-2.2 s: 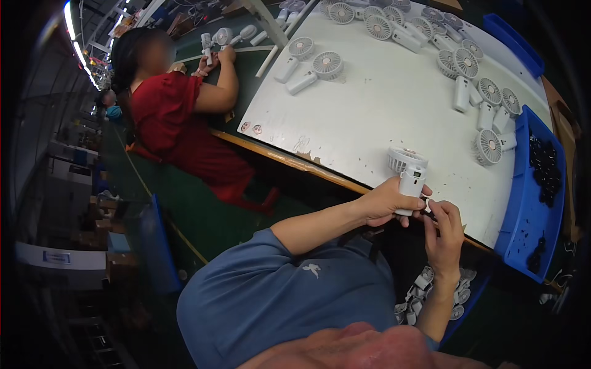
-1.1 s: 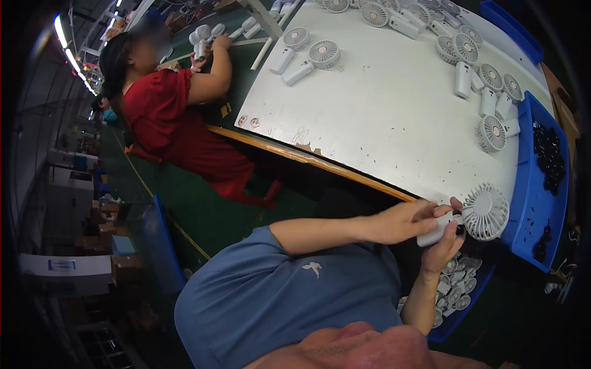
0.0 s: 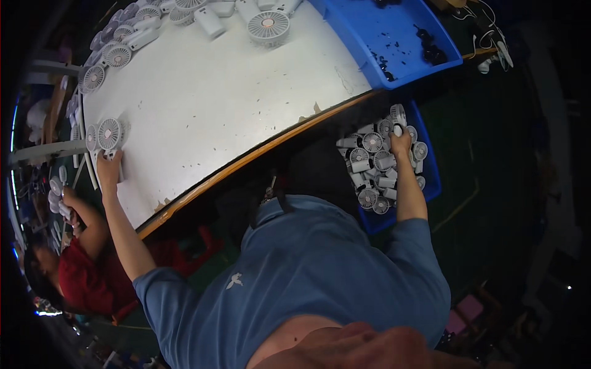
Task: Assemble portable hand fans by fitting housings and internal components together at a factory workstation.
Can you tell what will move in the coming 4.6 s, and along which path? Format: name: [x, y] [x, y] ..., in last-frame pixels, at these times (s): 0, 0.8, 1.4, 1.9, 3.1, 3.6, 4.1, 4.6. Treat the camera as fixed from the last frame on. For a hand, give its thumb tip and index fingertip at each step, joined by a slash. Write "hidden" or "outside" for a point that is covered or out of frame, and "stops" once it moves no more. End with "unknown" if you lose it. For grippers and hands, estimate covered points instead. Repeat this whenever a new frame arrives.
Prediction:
white handheld fan: [110, 144] [250, 128] [199, 148] [202, 137] [215, 152] [225, 145] [232, 146] [233, 147]
small black plastic cover: hidden hidden hidden hidden [220, 151] [230, 142] [248, 148] [248, 144]
left hand: [117, 150]/[104, 148] [239, 142]/[291, 119] [240, 159]/[241, 144] [244, 144]/[248, 129] [210, 144]/[252, 139] [214, 142]/[262, 128] [242, 135]/[270, 126] [240, 134]/[265, 127]
right hand: [391, 132]/[401, 126] [266, 161]/[275, 139] [416, 23]/[417, 20] [368, 21]/[363, 2] [231, 152]/[212, 138] [241, 147]/[227, 131] [254, 168]/[240, 127] [252, 168]/[242, 124]

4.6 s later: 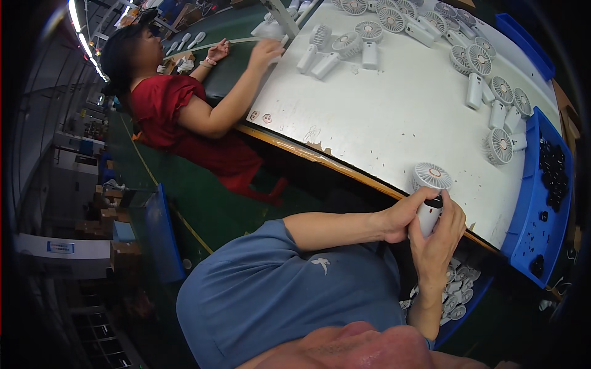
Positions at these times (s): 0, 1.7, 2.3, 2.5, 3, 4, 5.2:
white handheld fan: [338, 53] [393, 159] [458, 205] [448, 191] [441, 179] [458, 256] hidden
white handheld fan: [314, 46] [314, 46] [314, 46] [314, 46] [314, 46] [314, 46] [362, 163]
left hand: [436, 191]/[447, 204] [408, 186]/[416, 156] [445, 234]/[459, 222] [439, 229]/[453, 216] [447, 219]/[452, 204] [435, 271]/[457, 239] [404, 156]/[419, 153]
right hand: [418, 217]/[449, 191] [406, 240]/[421, 227] [505, 225]/[507, 221] [544, 212]/[547, 207] [456, 221]/[461, 210] [432, 260]/[449, 250] [389, 224]/[405, 218]

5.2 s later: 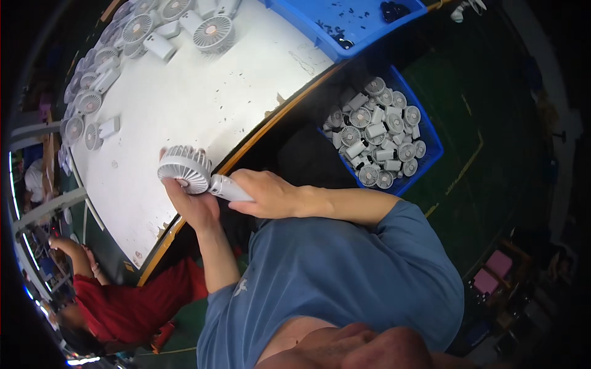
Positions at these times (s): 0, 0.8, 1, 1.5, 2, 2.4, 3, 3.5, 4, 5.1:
white handheld fan: [203, 179] [195, 158] [186, 165] [178, 173] [175, 169] [186, 192] [199, 171] [196, 175] [189, 229] [375, 138]
small black plastic cover: hidden hidden hidden hidden [217, 146] [195, 162] [245, 155] [249, 135] hidden hidden
left hand: [165, 176]/[177, 148] [224, 188]/[218, 169] [219, 186]/[212, 172] [220, 167]/[217, 158] [213, 149]/[216, 139] [206, 165]/[237, 157] [237, 167]/[183, 137] [248, 176]/[260, 160] [254, 197]/[267, 176] [241, 211]/[247, 196]
right hand: [233, 205]/[235, 183] [274, 1]/outside [277, 2]/outside outside [230, 152]/[228, 145] [212, 155]/[191, 152] [243, 161]/[235, 140] [259, 135]/[236, 132] [260, 176]/[240, 152] [384, 117]/[382, 116]

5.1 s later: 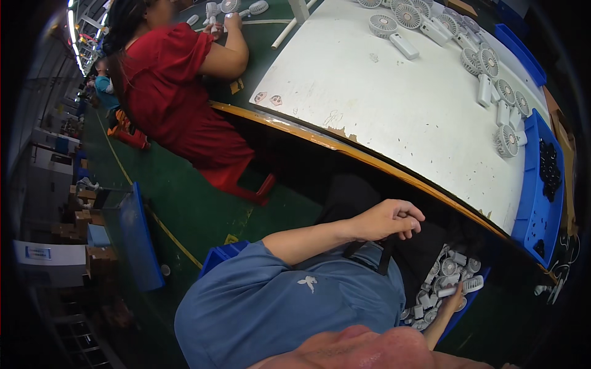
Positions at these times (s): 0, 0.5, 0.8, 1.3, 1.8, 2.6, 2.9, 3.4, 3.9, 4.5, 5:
white handheld fan: [463, 288] [451, 281] [450, 277] [450, 274] [450, 276] [445, 272] [446, 270] [452, 262] hidden hidden hidden
white handheld fan: [392, 34] [392, 34] [392, 34] [392, 34] [392, 34] [392, 34] [391, 34] [395, 40] [438, 192] [468, 179] [453, 162]
left hand: [416, 224]/[422, 221] [410, 224]/[415, 222] [399, 220]/[405, 218] [387, 209]/[394, 207] [349, 120]/[348, 108] [397, 50]/[372, 35] [408, 46]/[375, 27] [397, 58]/[384, 49] [445, 175]/[434, 141] [453, 220]/[463, 210] [449, 194]/[450, 186]
right hand: [461, 284]/[457, 282] [448, 277]/[444, 279] [448, 273]/[444, 276] [448, 272]/[444, 274] [446, 273]/[443, 275] [439, 276]/[434, 282] [438, 274]/[446, 275] [447, 263]/[452, 259] [415, 216]/[426, 203] [545, 192]/[546, 185] [548, 171]/[546, 171]

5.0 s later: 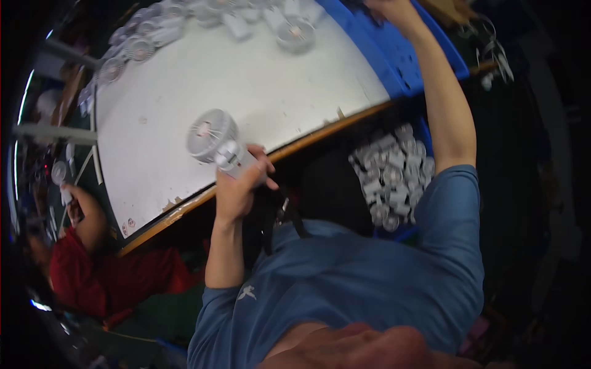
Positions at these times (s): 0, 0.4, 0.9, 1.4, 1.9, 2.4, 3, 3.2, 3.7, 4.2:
white handheld fan: [224, 149] [278, 165] [349, 197] [396, 184] hidden hidden hidden hidden hidden hidden
white handheld fan: hidden hidden hidden [150, 128] [150, 128] [134, 114] [233, 174] [256, 163] [226, 149] [228, 159]
small black plastic cover: hidden [302, 165] [305, 177] hidden hidden hidden hidden hidden hidden hidden
left hand: [262, 164]/[262, 151] [295, 175]/[286, 158] [296, 189]/[326, 186] [376, 228]/[373, 156] [154, 140]/[133, 134] [140, 124]/[120, 124] [203, 158]/[219, 140] [233, 144]/[272, 130] [268, 169]/[273, 157] [268, 156]/[268, 141]
right hand: [367, 4]/[367, 6] [308, 172]/[312, 160] [316, 191]/[315, 173] [364, 204]/[365, 187] [388, 181]/[384, 180] [348, 184]/[345, 175] [260, 201]/[258, 178] [270, 190]/[267, 171] [387, 16]/[378, 4] [287, 154]/[272, 142]

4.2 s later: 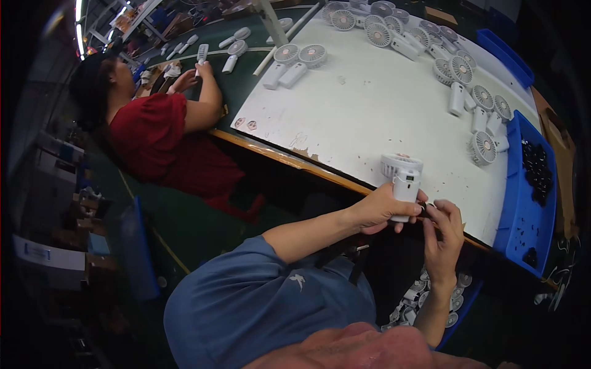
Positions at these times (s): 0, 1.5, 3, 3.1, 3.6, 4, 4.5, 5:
white handheld fan: [404, 183] [446, 318] hidden hidden hidden hidden hidden hidden
white handheld fan: [304, 64] [296, 53] [435, 198] [433, 195] [435, 192] [451, 210] [431, 282] [436, 279]
small black plastic cover: [426, 209] [442, 320] hidden hidden hidden hidden hidden hidden
small black plastic cover: hidden hidden hidden hidden hidden [455, 238] [433, 258] hidden
left hand: [420, 209]/[423, 199] [294, 63]/[276, 50] [418, 232]/[427, 219] [416, 232]/[425, 218] [430, 221]/[432, 209] [442, 222]/[443, 207] [417, 269]/[415, 275] [421, 300]/[443, 269]
right hand: [428, 220]/[432, 204] [437, 318]/[442, 320] [517, 211]/[517, 209] [525, 209]/[526, 206] [535, 196]/[538, 192] [455, 243]/[461, 230] [425, 270]/[440, 260] [415, 288]/[435, 278]

